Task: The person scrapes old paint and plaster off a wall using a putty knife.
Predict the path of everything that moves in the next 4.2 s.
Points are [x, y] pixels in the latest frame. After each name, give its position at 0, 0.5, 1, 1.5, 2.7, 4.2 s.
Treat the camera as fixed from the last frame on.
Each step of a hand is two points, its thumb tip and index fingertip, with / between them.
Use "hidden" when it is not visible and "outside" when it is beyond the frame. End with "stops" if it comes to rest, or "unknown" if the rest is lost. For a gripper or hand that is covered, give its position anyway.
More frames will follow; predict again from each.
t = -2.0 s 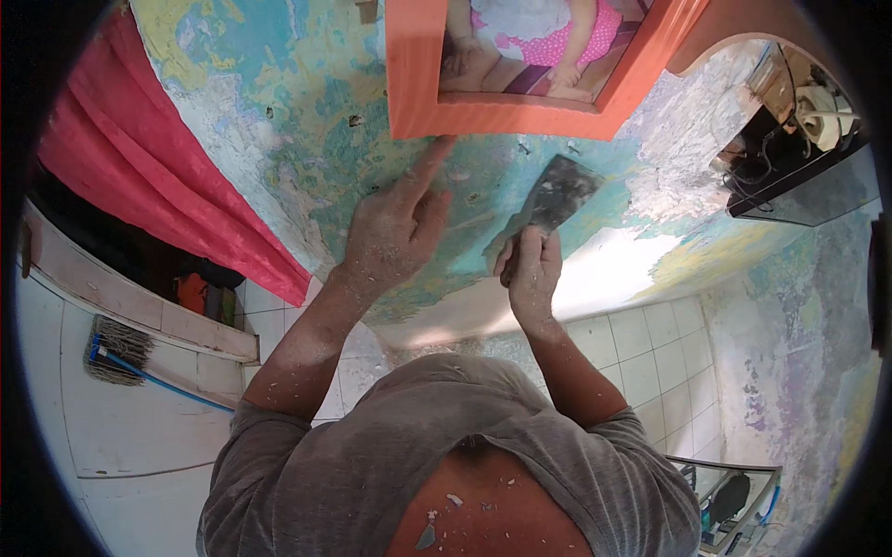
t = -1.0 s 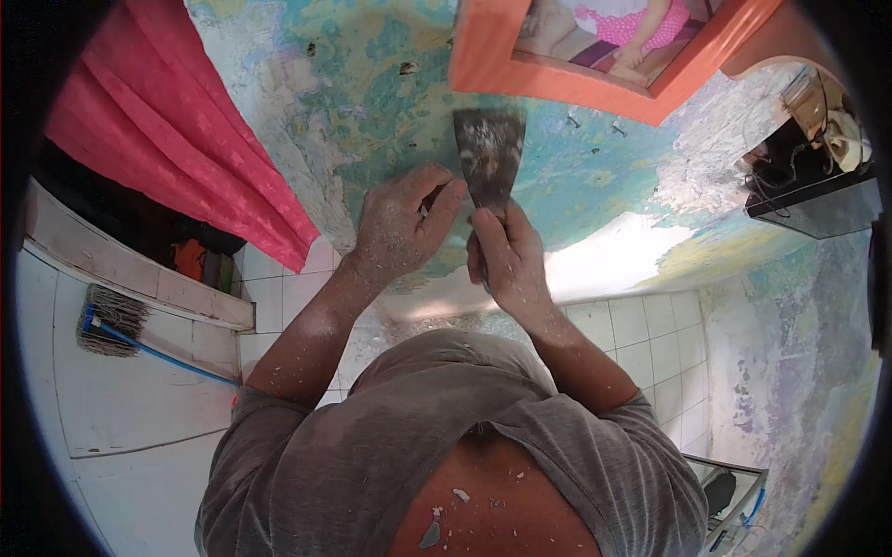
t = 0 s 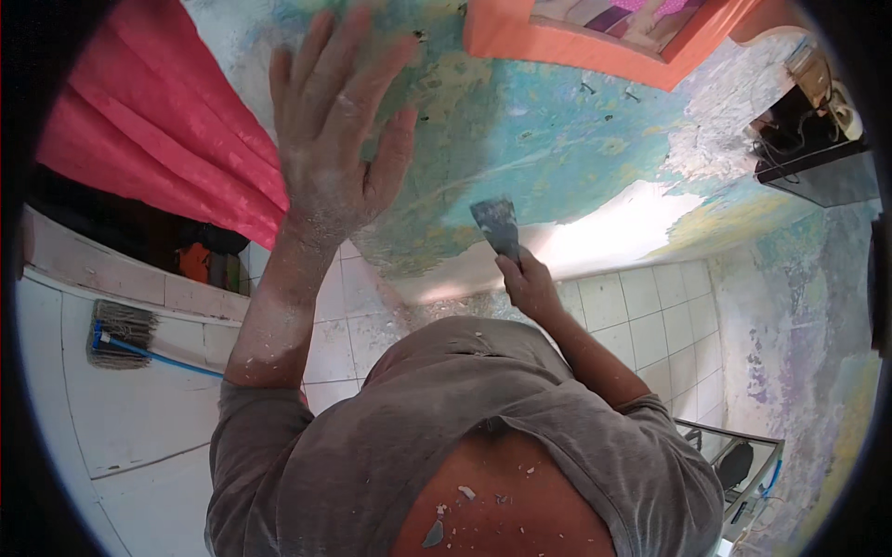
metal putty knife: [503, 240] [543, 237] [606, 222] [612, 201] [624, 202] [634, 199]
left hand: [399, 116]/[408, 68] [405, 163]/[412, 111] [492, 177]/[518, 155] [487, 163]/[512, 152] [635, 202]/[638, 219] [652, 212]/[639, 228]
right hand: [502, 248]/[503, 245] [538, 260]/[550, 248] [590, 232]/[617, 217] [602, 217]/[609, 196] [611, 236]/[640, 207] [588, 254]/[599, 227]

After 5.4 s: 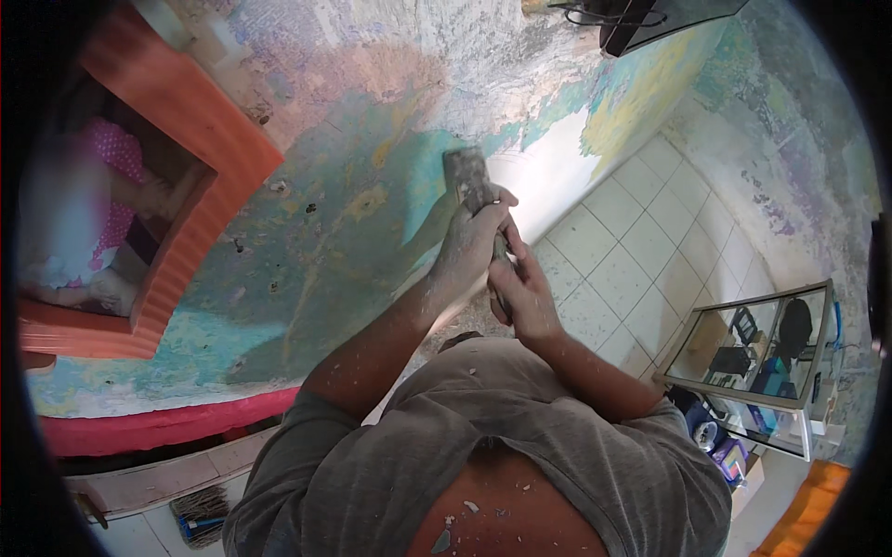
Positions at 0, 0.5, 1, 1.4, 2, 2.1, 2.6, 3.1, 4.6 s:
metal putty knife: [481, 205] [493, 216] [443, 193] [470, 194] [487, 146] [482, 151] [527, 135] [545, 162] [593, 88]
left hand: [503, 205]/[512, 204] [467, 160]/[526, 152] [386, 253]/[413, 239] [364, 242]/[378, 229] [365, 248]/[380, 234] [366, 244]/[380, 230] [442, 235]/[448, 198] [467, 191]/[475, 133] [454, 133]/[475, 73]
right hand: [493, 269]/[494, 249] [482, 304]/[505, 234] [372, 364]/[417, 316] [397, 287]/[433, 282] [428, 270]/[446, 260] [424, 270]/[442, 254] [462, 196]/[499, 198] [494, 282]/[527, 239] [520, 150]/[550, 143]

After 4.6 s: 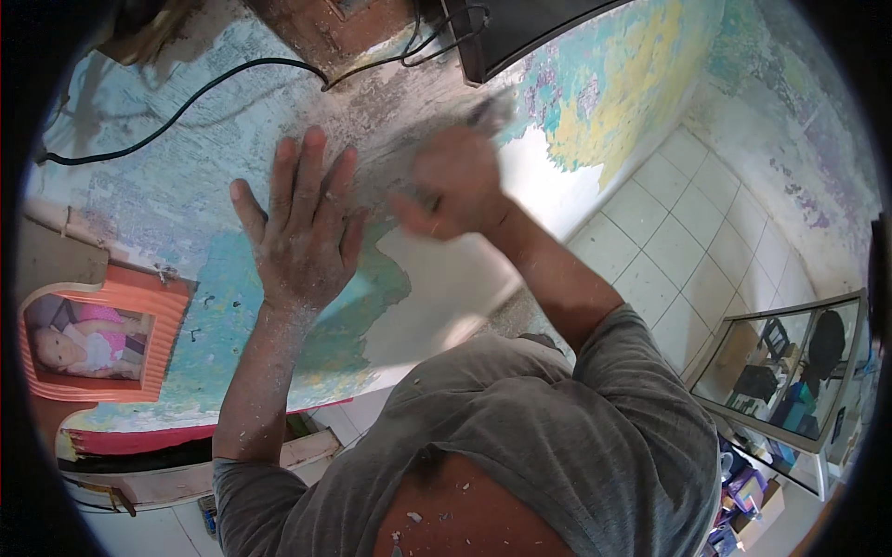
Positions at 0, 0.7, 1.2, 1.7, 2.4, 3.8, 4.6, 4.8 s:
metal putty knife: [478, 125] [462, 245] [420, 250] [431, 224] [466, 211] [477, 199] [509, 173] [482, 200]
left hand: [348, 212]/[344, 155] [455, 257]/[483, 264] [402, 236]/[431, 223] [446, 217]/[463, 234] [466, 223]/[474, 216] [335, 288]/[335, 274] stops
right hand: [395, 224]/[430, 207] [419, 345]/[448, 331] [435, 329]/[448, 265] [453, 272]/[446, 260] [482, 274]/[493, 231] [463, 235]/[481, 210] [509, 196]/[509, 177] [491, 218]/[499, 194]

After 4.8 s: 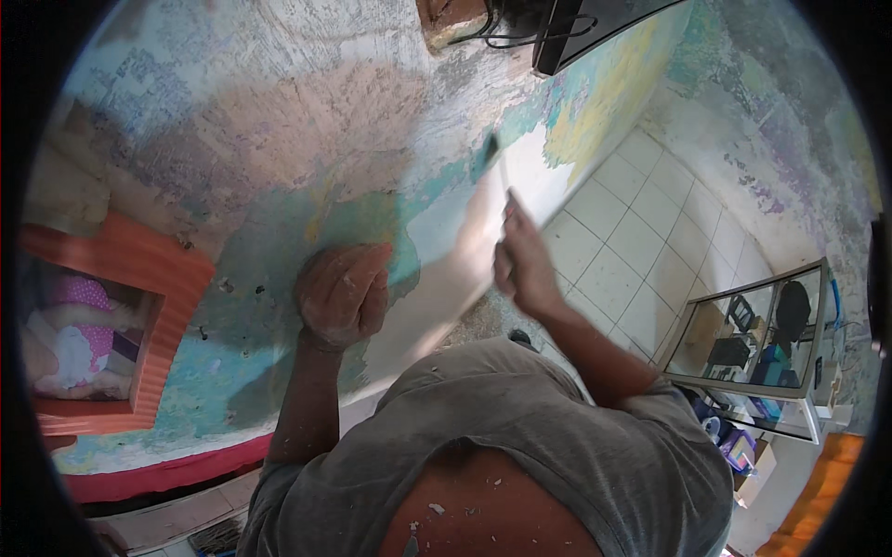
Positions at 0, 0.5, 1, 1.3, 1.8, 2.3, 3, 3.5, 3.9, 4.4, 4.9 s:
metal putty knife: [505, 187] [548, 156] [496, 197] [464, 249] [445, 307] [454, 306] [463, 252] [447, 240] [427, 246] [399, 276] [402, 276]
left hand: [376, 265]/[383, 249] [373, 266]/[383, 249] [383, 278]/[388, 262] [392, 326]/[393, 311] [389, 347]/[392, 335] [385, 344]/[396, 337] [428, 258]/[461, 249] [419, 250]/[443, 233] [400, 261]/[427, 240] [372, 295]/[398, 271] [375, 293]/[401, 272]
right hand: [521, 203]/[515, 183] [547, 173]/[532, 159] [495, 235]/[492, 210] [472, 295]/[472, 260] [464, 335]/[463, 301] [480, 333]/[474, 299] [511, 266]/[486, 250] [501, 236]/[475, 231] [475, 235]/[452, 229] [449, 267]/[430, 262] [449, 269]/[429, 266]

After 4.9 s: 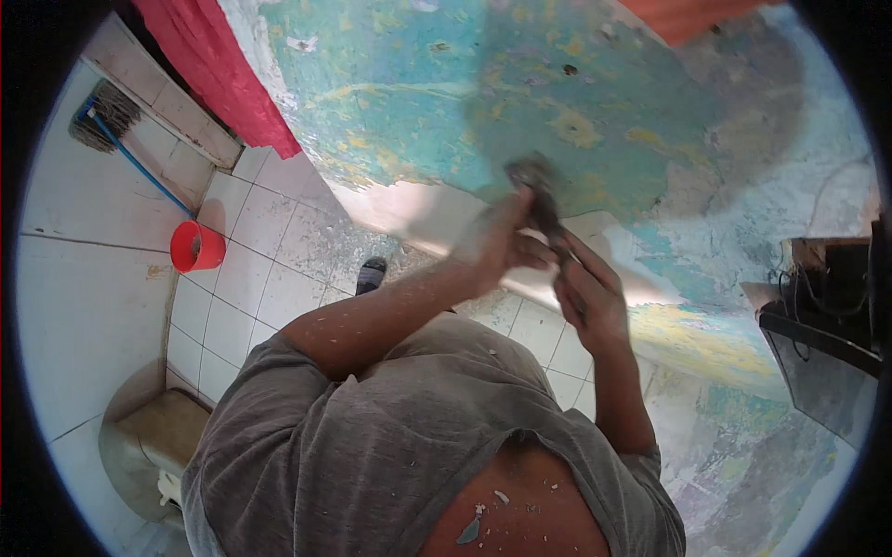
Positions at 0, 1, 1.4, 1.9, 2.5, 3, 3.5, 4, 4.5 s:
metal putty knife: [544, 212] [541, 217] [562, 221] [545, 197] [546, 191] [482, 144] [478, 135] [459, 152] [457, 169]
left hand: [518, 185]/[541, 207] [514, 191]/[539, 203] [538, 193]/[559, 212] [517, 172]/[541, 187] [513, 162]/[537, 177] [456, 131]/[486, 145] [450, 121]/[483, 135] [433, 141]/[461, 151] [438, 160]/[461, 172]
right hand: [574, 264]/[558, 237] [551, 285]/[548, 227] [572, 267]/[561, 232] [566, 246]/[552, 218] [560, 237]/[544, 207] [509, 196]/[500, 170] [507, 192]/[499, 162] [496, 198]/[486, 182] [483, 212]/[476, 194]

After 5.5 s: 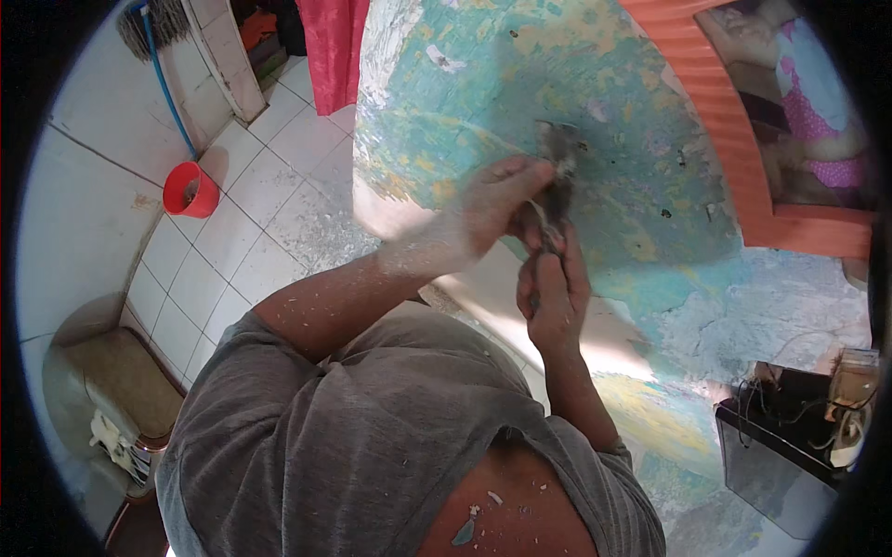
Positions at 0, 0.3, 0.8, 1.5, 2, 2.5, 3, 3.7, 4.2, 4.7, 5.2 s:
metal putty knife: [556, 191] [591, 185] [555, 196] [563, 191] [560, 167] [547, 186] [516, 223] [569, 205] [524, 204] [484, 224] [533, 289]
left hand: [545, 163]/[555, 191] [574, 200]/[571, 220] [556, 229]/[541, 227] [548, 218]/[535, 220] [542, 201]/[532, 204] [544, 216]/[531, 211] [528, 242]/[518, 242] [557, 246]/[546, 234] [523, 240]/[516, 235] [493, 243]/[486, 245] [535, 298]/[530, 292]
right hand: [550, 258]/[554, 212] [568, 248]/[565, 203] [543, 247]/[529, 228] [539, 243]/[536, 211] [529, 225]/[534, 187] [528, 238]/[531, 203] [524, 258]/[529, 226] [548, 256]/[558, 222] [529, 248]/[535, 215] [498, 258]/[503, 230] [518, 319]/[523, 299]

